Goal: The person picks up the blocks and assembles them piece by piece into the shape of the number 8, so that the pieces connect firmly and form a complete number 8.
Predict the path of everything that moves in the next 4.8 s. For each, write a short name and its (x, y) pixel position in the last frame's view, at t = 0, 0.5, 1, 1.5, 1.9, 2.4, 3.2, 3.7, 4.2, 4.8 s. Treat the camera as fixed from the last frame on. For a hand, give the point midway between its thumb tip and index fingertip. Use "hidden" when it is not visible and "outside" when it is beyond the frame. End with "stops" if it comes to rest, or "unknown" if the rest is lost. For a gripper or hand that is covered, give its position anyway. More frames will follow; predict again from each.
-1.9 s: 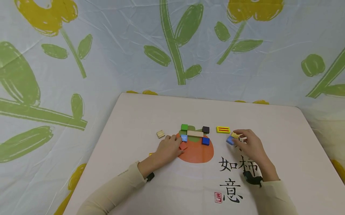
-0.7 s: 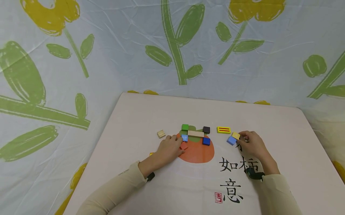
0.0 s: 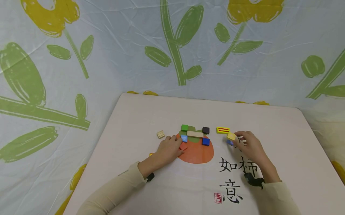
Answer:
pale yellow square block: (231, 137) (217, 143) (209, 149) (206, 150) stops
left hand: (182, 149) (182, 149) (183, 149) (182, 149) (182, 149) (182, 149) (180, 149) (160, 151) (153, 159) (154, 160)
right hand: (236, 139) (221, 146) (212, 151) (210, 153) stops

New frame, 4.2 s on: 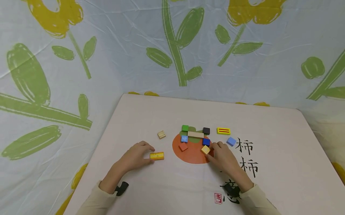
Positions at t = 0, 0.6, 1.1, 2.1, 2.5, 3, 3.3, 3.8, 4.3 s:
yellow rectangular block: (157, 156) (156, 156) (161, 153) (192, 151) stops
left hand: (154, 158) (154, 159) (160, 157) (191, 152) (194, 153) stops
right hand: (210, 154) (210, 154) (210, 154) (210, 154) (210, 154) (210, 154) (210, 154) (211, 153) (219, 146)

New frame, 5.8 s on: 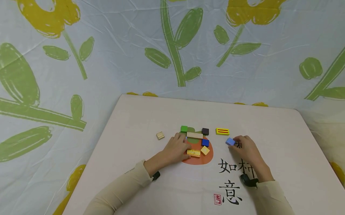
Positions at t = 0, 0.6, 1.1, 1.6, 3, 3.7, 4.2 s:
light blue square block: (230, 142) (228, 134) (212, 121) (205, 123) stops
left hand: (192, 154) (192, 155) (192, 155) (192, 155) (191, 154) (165, 135) (160, 137)
right hand: (234, 144) (232, 136) (215, 122) (209, 123) (207, 126) stops

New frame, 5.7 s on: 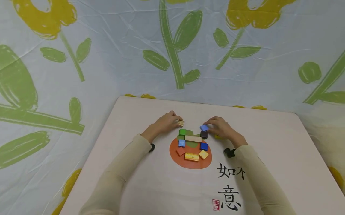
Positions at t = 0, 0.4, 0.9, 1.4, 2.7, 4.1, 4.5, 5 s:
yellow block with red stripes: (218, 136) (218, 136) (218, 136) (218, 136) (218, 136) (221, 134) (217, 129) (205, 123)
right hand: (206, 129) (207, 129) (207, 128) (207, 128) (221, 127) (225, 135) (221, 130) (209, 124)

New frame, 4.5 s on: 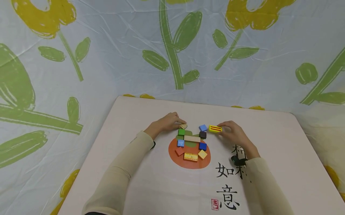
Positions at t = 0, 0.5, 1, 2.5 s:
yellow block with red stripes: (216, 129) (204, 123) (194, 123) (193, 124)
right hand: (219, 130) (208, 124) (197, 123) (196, 125)

